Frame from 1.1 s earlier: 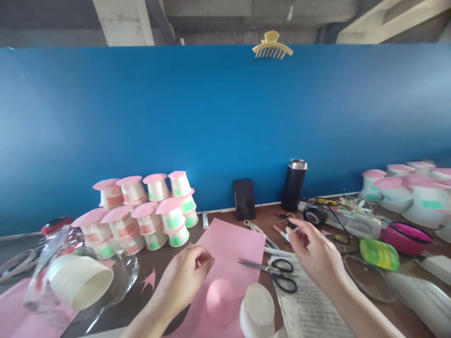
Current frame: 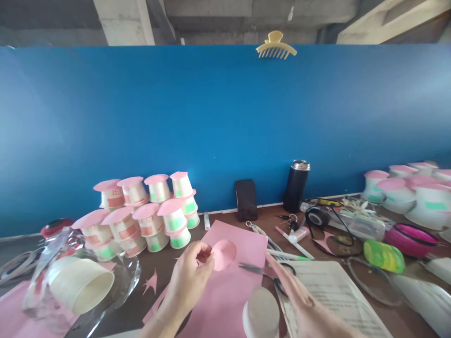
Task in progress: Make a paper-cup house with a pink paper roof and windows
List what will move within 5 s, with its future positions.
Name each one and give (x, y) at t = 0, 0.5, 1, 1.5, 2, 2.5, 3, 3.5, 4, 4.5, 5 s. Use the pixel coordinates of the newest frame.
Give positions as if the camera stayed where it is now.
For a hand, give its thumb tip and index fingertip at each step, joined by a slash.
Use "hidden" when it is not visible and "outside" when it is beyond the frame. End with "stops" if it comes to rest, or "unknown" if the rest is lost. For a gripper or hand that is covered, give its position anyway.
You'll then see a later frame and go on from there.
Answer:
white paper cup: (261, 315) (256, 303) (241, 278) (240, 281) (240, 288) (240, 293) (241, 293) (240, 296) stops
pink paper cone roof: (223, 254) (224, 251) (216, 262) (236, 259) (238, 263) (238, 268) (240, 270) stops
left hand: (211, 254)/(211, 260) (214, 251)/(213, 258) (216, 258)/(220, 257) (221, 268)/(230, 267) (224, 274)/(234, 270) (221, 279)/(233, 273) (220, 279)/(231, 274) (221, 277)/(232, 274) (223, 278)/(232, 278) (224, 281)/(233, 279) (219, 276)/(232, 266)
right hand: (278, 318)/(266, 254) (270, 317)/(253, 279) (246, 290)/(240, 261) (245, 296)/(244, 256) (245, 302)/(252, 249) (242, 300)/(253, 250) (242, 301)/(251, 252) (284, 269)/(280, 242) (271, 283)/(271, 253) (248, 290)/(256, 249) (248, 290)/(253, 244)

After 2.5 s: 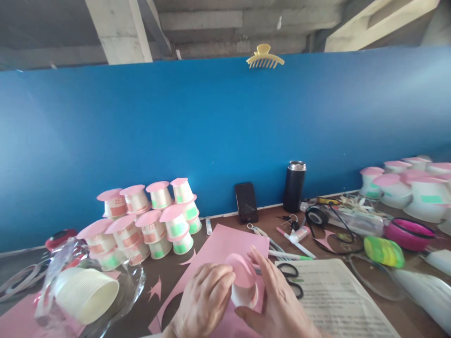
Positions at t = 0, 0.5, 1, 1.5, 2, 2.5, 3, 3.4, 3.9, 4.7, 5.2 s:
white paper cup: (244, 295) (245, 296) (244, 297) (244, 297) (245, 300) (242, 299) (239, 299) (239, 299) stops
pink paper cone roof: (241, 270) (243, 273) (242, 273) (243, 274) (243, 275) (244, 276) (243, 277) (245, 277) (246, 279) (245, 281) (244, 282)
left hand: (224, 282)/(236, 275) (224, 282)/(234, 276) (224, 279)/(235, 276) (226, 281)/(235, 280) (227, 283)/(237, 281) (223, 279)/(235, 268) (223, 274)/(233, 269) (223, 277)/(233, 273) (224, 277)/(234, 274) (226, 277)/(234, 264) (226, 274)/(233, 267)
right hand: (246, 303)/(254, 252) (246, 304)/(253, 253) (285, 268)/(281, 242) (273, 283)/(272, 253) (252, 292)/(257, 251) (252, 292)/(255, 246) (252, 290)/(254, 245) (251, 289)/(253, 245) (249, 292)/(252, 248) (248, 297)/(253, 249) (247, 295)/(252, 248)

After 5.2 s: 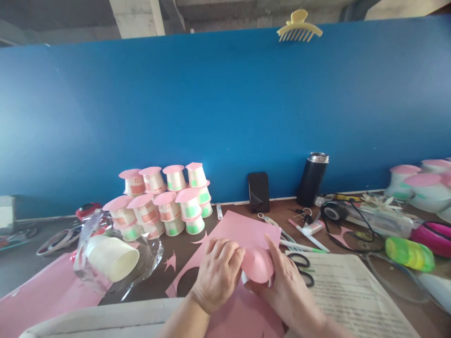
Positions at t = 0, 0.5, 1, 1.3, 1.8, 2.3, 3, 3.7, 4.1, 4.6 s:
white paper cup: (247, 281) (248, 282) (254, 283) (256, 286) (256, 286) (256, 284) (260, 286) stops
left hand: (239, 256)/(246, 250) (235, 258)/(244, 255) (238, 258)/(243, 259) (238, 257)/(242, 259) (235, 264)/(248, 246) (235, 250)/(239, 240) (254, 269)/(260, 254) (257, 271)/(260, 253) (258, 272)/(260, 254) (256, 271)/(260, 257)
right hand: (257, 277)/(265, 236) (257, 277)/(266, 235) (253, 284)/(268, 236) (248, 298)/(254, 246) (254, 292)/(267, 241) (262, 283)/(271, 231) (262, 281)/(270, 232) (262, 283)/(266, 234) (259, 284)/(264, 235) (260, 283)/(262, 236)

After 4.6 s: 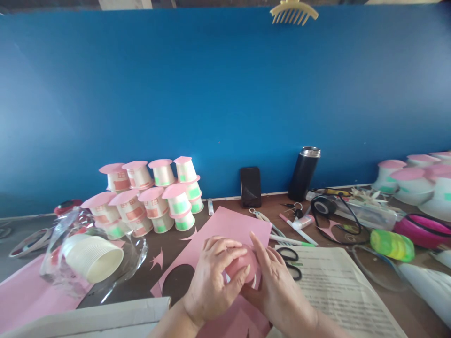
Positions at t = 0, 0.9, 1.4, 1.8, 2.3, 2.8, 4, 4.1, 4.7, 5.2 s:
left hand: (244, 268)/(248, 253) (247, 266)/(245, 248) (248, 268)/(245, 249) (244, 266)/(244, 249) (251, 265)/(238, 244) (249, 263)/(238, 250) (247, 263)/(238, 249) (247, 262)/(236, 254) (253, 270)/(237, 263) (253, 278)/(239, 271)
right hand: (249, 278)/(251, 232) (243, 281)/(251, 236) (243, 280)/(250, 237) (247, 279)/(248, 240) (241, 282)/(247, 240) (249, 281)/(247, 240) (254, 282)/(246, 241) (253, 280)/(247, 240) (259, 282)/(247, 240) (263, 285)/(249, 240)

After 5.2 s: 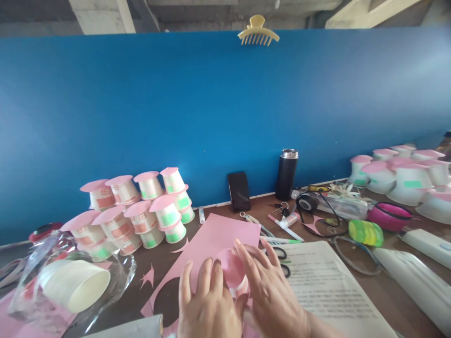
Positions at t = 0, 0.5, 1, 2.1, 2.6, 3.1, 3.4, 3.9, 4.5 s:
white paper cup: (241, 286) (241, 287) (244, 287) hidden hidden hidden hidden hidden (228, 294)
left hand: (242, 281)/(229, 277) (239, 289)/(233, 285) (241, 293)/(239, 281) (236, 287)/(243, 266) (242, 281)/(244, 258) (244, 286)/(243, 263) (240, 290)/(242, 266) (239, 288)/(236, 277) (215, 282)/(220, 267)
right hand: (254, 287)/(236, 245) (246, 285)/(235, 245) (248, 282)/(236, 244) (241, 285)/(241, 242) (247, 283)/(238, 241) (246, 284)/(240, 244) (243, 282)/(240, 243) (239, 282)/(237, 243) (234, 274)/(234, 241)

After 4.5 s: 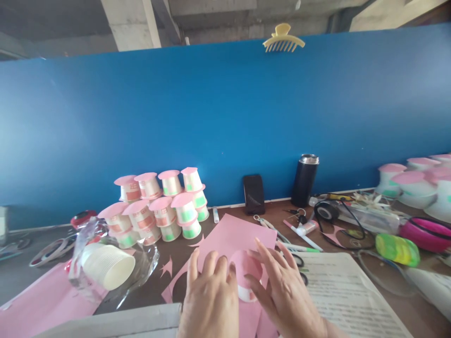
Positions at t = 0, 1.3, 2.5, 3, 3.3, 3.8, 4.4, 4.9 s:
white paper cup: (246, 293) (245, 293) (252, 293) hidden hidden hidden hidden (246, 266)
pink paper cone roof: (247, 269) (247, 270) (251, 271) (252, 268) (253, 266) (251, 264) (252, 264) (262, 256)
left hand: (233, 279)/(238, 266) (227, 264)/(244, 253) (237, 268)/(252, 256) (251, 273)/(258, 263) (256, 275)/(259, 264) (262, 283)/(261, 267) (261, 283)/(261, 270) (238, 251)/(227, 224)
right hand: (251, 274)/(253, 242) (253, 282)/(259, 240) (255, 282)/(256, 241) (259, 283)/(258, 241) (261, 287)/(258, 243) (267, 284)/(261, 245) (264, 284)/(261, 245) (258, 266)/(274, 232)

